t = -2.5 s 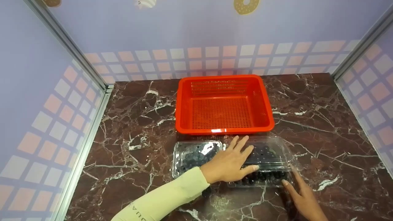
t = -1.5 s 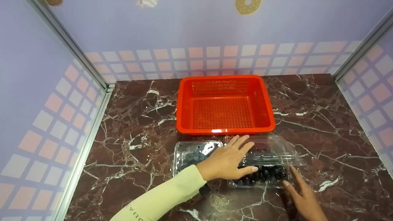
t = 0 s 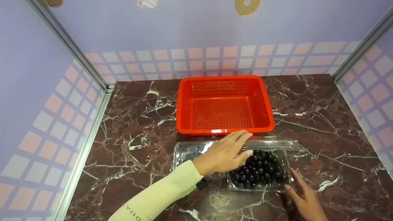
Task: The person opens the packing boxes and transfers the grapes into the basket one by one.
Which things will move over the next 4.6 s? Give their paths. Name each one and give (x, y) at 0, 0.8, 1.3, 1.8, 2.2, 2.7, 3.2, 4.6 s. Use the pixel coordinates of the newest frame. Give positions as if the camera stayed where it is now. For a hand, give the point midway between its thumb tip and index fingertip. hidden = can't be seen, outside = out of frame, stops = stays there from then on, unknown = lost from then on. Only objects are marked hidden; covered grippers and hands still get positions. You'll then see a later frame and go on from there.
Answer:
left hand: (251, 139) (248, 131) (245, 126) (243, 124) (242, 124) (248, 126) (253, 134) (262, 155)

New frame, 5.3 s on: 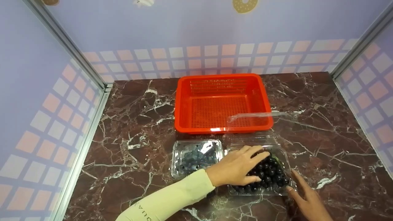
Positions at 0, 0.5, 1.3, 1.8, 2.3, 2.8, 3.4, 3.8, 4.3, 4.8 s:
bunch of black grapes with green leaves: (259, 173) (259, 173) (259, 173) (259, 173) (260, 173) (260, 173) (261, 174) (261, 173) (265, 168) (269, 160)
left hand: (263, 163) (265, 170) (266, 172) (269, 173) (268, 173) (268, 173) (267, 173) (268, 169) (272, 161) (274, 157)

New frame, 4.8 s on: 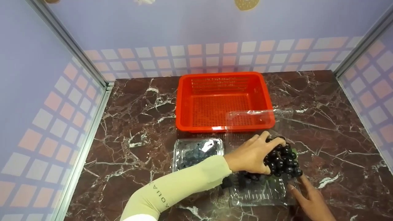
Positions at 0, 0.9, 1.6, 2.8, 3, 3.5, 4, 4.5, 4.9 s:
bunch of black grapes with green leaves: (270, 160) (270, 149) (263, 142) (244, 136) (240, 135) (231, 129) (223, 120) (215, 112) (213, 107)
left hand: (275, 156) (272, 144) (262, 136) (240, 132) (236, 130) (226, 124) (218, 116) (210, 108) (208, 103)
right hand: (290, 174) (291, 170) (294, 160) (278, 156) (275, 156) (268, 156) (261, 155) (256, 156) (251, 156)

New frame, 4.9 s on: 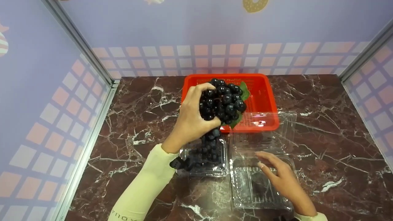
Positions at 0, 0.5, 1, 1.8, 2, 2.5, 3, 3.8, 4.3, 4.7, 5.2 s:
bunch of black grapes with green leaves: (219, 106) (216, 99) (213, 94) (214, 90) (213, 90) (213, 95) (213, 99) (212, 108) (215, 109) stops
left hand: (214, 102) (211, 93) (209, 88) (209, 83) (209, 84) (208, 88) (209, 92) (212, 94) (213, 102) (213, 104) (217, 110)
right hand: (255, 157) (249, 159) (244, 162) (239, 163) (239, 164) (237, 164) stops

